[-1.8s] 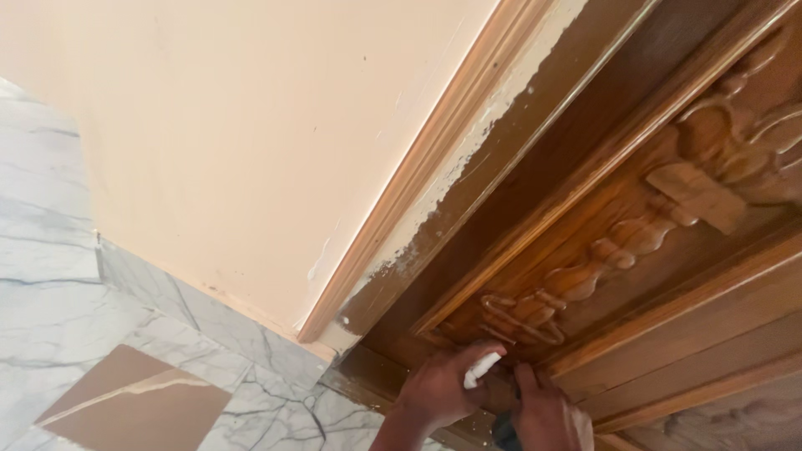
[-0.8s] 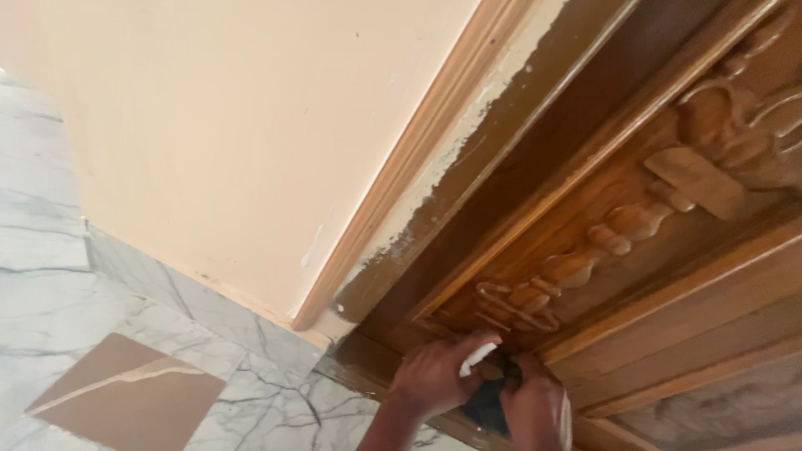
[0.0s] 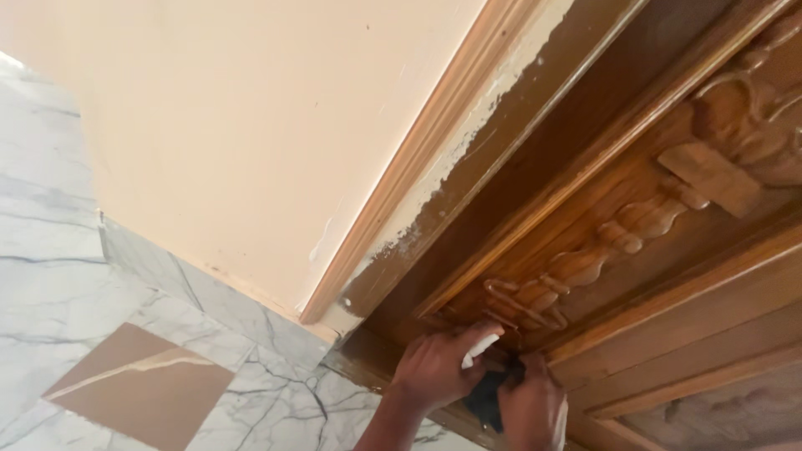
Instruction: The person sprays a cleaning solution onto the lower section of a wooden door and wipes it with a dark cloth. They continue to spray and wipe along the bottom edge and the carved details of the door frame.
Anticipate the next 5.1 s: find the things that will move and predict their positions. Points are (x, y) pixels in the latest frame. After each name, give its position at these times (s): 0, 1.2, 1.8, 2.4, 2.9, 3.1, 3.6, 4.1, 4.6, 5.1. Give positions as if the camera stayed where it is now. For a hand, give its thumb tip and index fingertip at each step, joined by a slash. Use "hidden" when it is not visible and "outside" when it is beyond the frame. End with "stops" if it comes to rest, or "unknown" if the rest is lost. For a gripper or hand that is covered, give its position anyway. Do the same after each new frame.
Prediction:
white spray bottle: (472, 355) (462, 354) (460, 352) (463, 351) (472, 347) (486, 344) (495, 326) (499, 324) (487, 304) (485, 304)
dark cloth: (490, 395) (518, 417) (503, 385) (508, 372) (499, 371) (522, 359) (529, 349) (521, 355) stops
left hand: (479, 367)/(497, 325) (475, 363)/(488, 324) (470, 362)/(485, 321) (483, 357)/(488, 321) (482, 358)/(499, 318) (495, 358)/(511, 312) (505, 342)/(523, 297) (512, 340)/(530, 293) (502, 320)/(514, 275) (507, 315)/(520, 272)
right hand: (511, 375)/(518, 362) (543, 397)/(545, 375) (531, 378)/(538, 337) (523, 361)/(542, 342) (517, 357)/(534, 342) (536, 348)/(557, 328) (553, 343)/(579, 318) (542, 353)/(560, 328) (553, 346)/(572, 325) (551, 351)/(570, 328)

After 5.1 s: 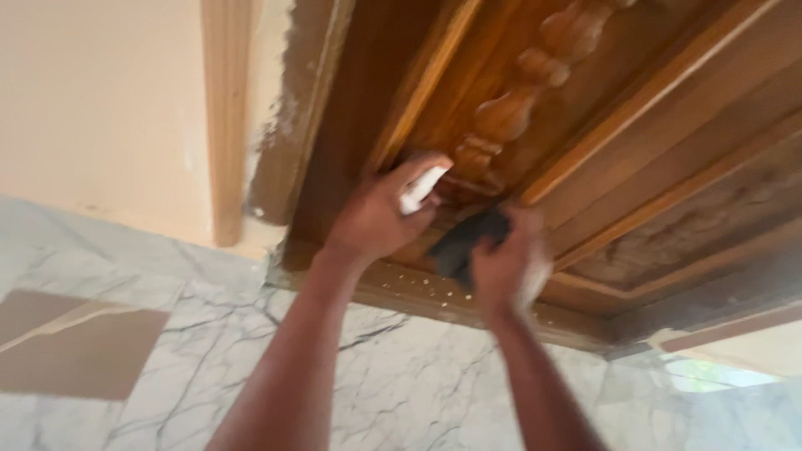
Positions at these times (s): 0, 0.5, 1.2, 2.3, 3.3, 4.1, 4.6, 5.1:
white spray bottle: (415, 197) (412, 195) (415, 196) (418, 202) (399, 188) (377, 173) stops
dark cloth: (465, 244) (460, 241) (448, 262) (445, 294) (425, 282) (374, 270) (373, 277) (368, 263)
left hand: (439, 204)/(443, 155) (439, 200)/(440, 156) (436, 202)/(440, 158) (438, 211)/(442, 167) (417, 208)/(436, 175) (415, 145)/(419, 106) (410, 142)/(413, 104) (408, 142)/(411, 105)
right hand: (494, 234)/(508, 206) (484, 233)/(498, 207) (470, 257)/(471, 220) (469, 270)/(472, 239) (448, 271)/(442, 231) (392, 257)/(393, 223) (378, 248)/(382, 221) (382, 231)/(393, 192)

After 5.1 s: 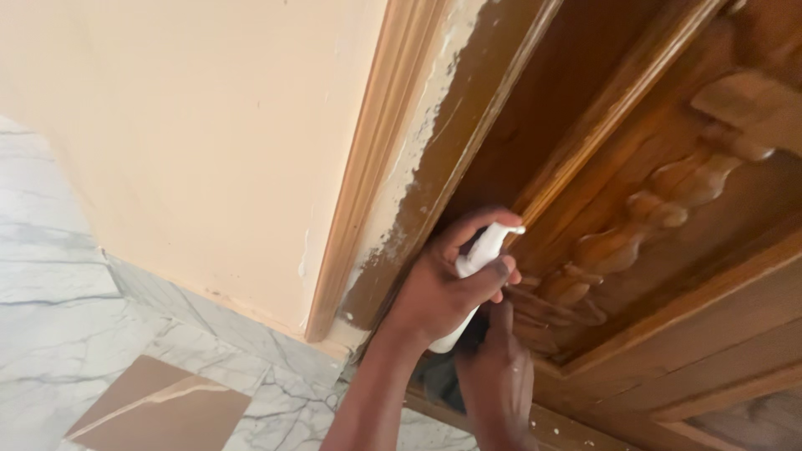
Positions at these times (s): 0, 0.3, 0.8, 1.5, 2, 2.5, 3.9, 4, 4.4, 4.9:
white spray bottle: (469, 287) (471, 287) (469, 290) (472, 295) (471, 292) (469, 296) (468, 299) (468, 301) (542, 314) (542, 359)
dark cloth: (446, 370) (449, 370) (479, 367) (469, 356) (456, 363) (465, 352) (439, 382) (433, 384) (531, 393) (532, 403)
left hand: (510, 265)/(518, 225) (512, 266)/(519, 223) (509, 268)/(516, 225) (514, 272)/(522, 230) (514, 270)/(520, 227) (511, 277)/(518, 235) (513, 281)/(522, 236) (513, 281)/(519, 236) (547, 333)/(576, 297) (563, 375)/(594, 331)
right hand: (466, 337)/(482, 296) (461, 344)/(469, 326) (502, 364)/(502, 312) (486, 356)/(491, 312) (471, 350)/(478, 306) (478, 348)/(480, 312) (457, 364)/(468, 314) (454, 371)/(463, 318) (551, 377)/(571, 354) (534, 386)/(556, 357)

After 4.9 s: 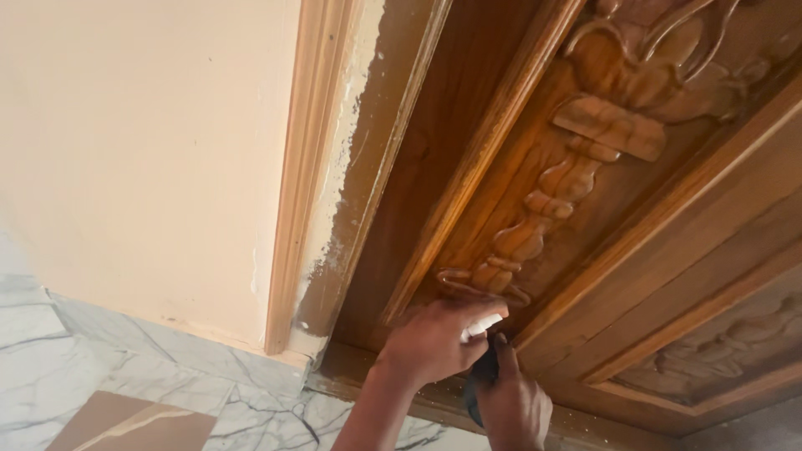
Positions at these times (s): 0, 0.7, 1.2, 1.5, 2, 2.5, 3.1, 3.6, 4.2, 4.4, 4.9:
white spray bottle: (472, 331) (446, 296) (424, 334) (431, 321) (414, 329) (402, 338) (550, 426) (564, 443) outside outside (532, 448)
dark cloth: (481, 380) (463, 417) (452, 406) (369, 417) (389, 411) (412, 404) outside (622, 445) outside outside (533, 431)
left hand: (490, 341)/(509, 301) (463, 315)/(480, 270) (437, 347)/(459, 319) (445, 336)/(462, 309) (432, 335)/(452, 315) (437, 335)/(455, 310) (565, 440)/(577, 407) outside/(587, 426) outside/(610, 450) outside outside/(549, 427)
right hand: (482, 364)/(497, 337) (485, 383)/(491, 364) (464, 389)/(469, 360) (390, 384)/(394, 367) (386, 375)/(393, 361) (428, 381)/(433, 367) (611, 439)/(621, 432) (614, 439)/(624, 431) outside/(665, 450) outside (555, 441)/(559, 418)

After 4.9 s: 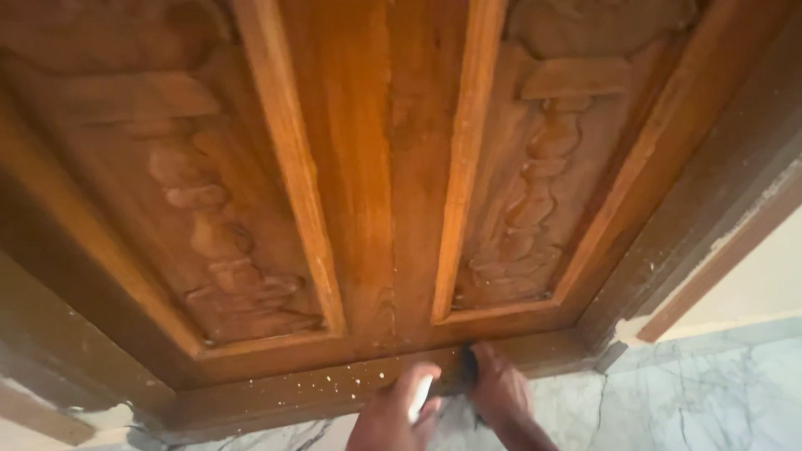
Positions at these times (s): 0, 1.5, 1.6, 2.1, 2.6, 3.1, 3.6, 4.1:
white spray bottle: (417, 401) (232, 396) (230, 395) (226, 411) (228, 398) (226, 377) (195, 339) (191, 343)
dark cloth: (467, 370) (448, 353) (480, 356) (410, 369) (305, 390) (301, 388) (289, 399) (267, 422)
left hand: (434, 405)/(428, 373) (255, 365)/(247, 341) (250, 364)/(245, 339) (242, 376)/(239, 346) (243, 366)/(238, 341) (243, 370)/(244, 338) (213, 342)/(211, 300) (210, 336)/(219, 296)
right hand: (489, 370)/(491, 345) (455, 322)/(459, 304) (497, 322)/(513, 318) (417, 346)/(420, 315) (324, 373)/(321, 346) (305, 372)/(310, 346) (247, 402)/(245, 381) (257, 402)/(245, 380)

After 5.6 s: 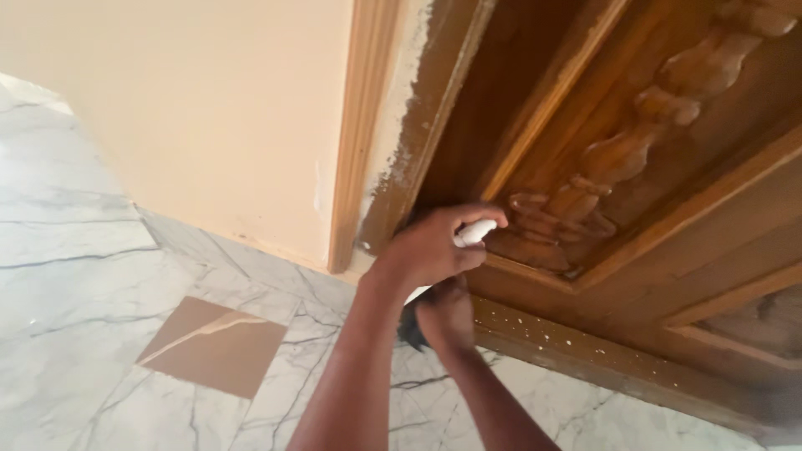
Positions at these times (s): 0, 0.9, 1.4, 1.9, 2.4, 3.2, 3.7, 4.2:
white spray bottle: (455, 249) (463, 245) (461, 245) (457, 258) (532, 342) (570, 348) (557, 332) (467, 300)
dark cloth: (411, 326) (409, 317) (408, 314) (494, 342) (724, 422) (601, 376) (665, 415) (568, 369)
left hand: (482, 260)/(504, 226) (484, 257)/(503, 222) (481, 257)/(498, 224) (490, 263)/(508, 225) (572, 341)/(575, 305) (577, 366)/(599, 329) (571, 348)/(585, 314) (502, 300)/(523, 279)
right hand: (425, 292)/(431, 267) (398, 301)/(399, 278) (413, 308)/(417, 289) (455, 322)/(453, 304) (689, 378)/(684, 360) (576, 366)/(571, 351) (631, 387)/(630, 373) (575, 347)/(583, 330)

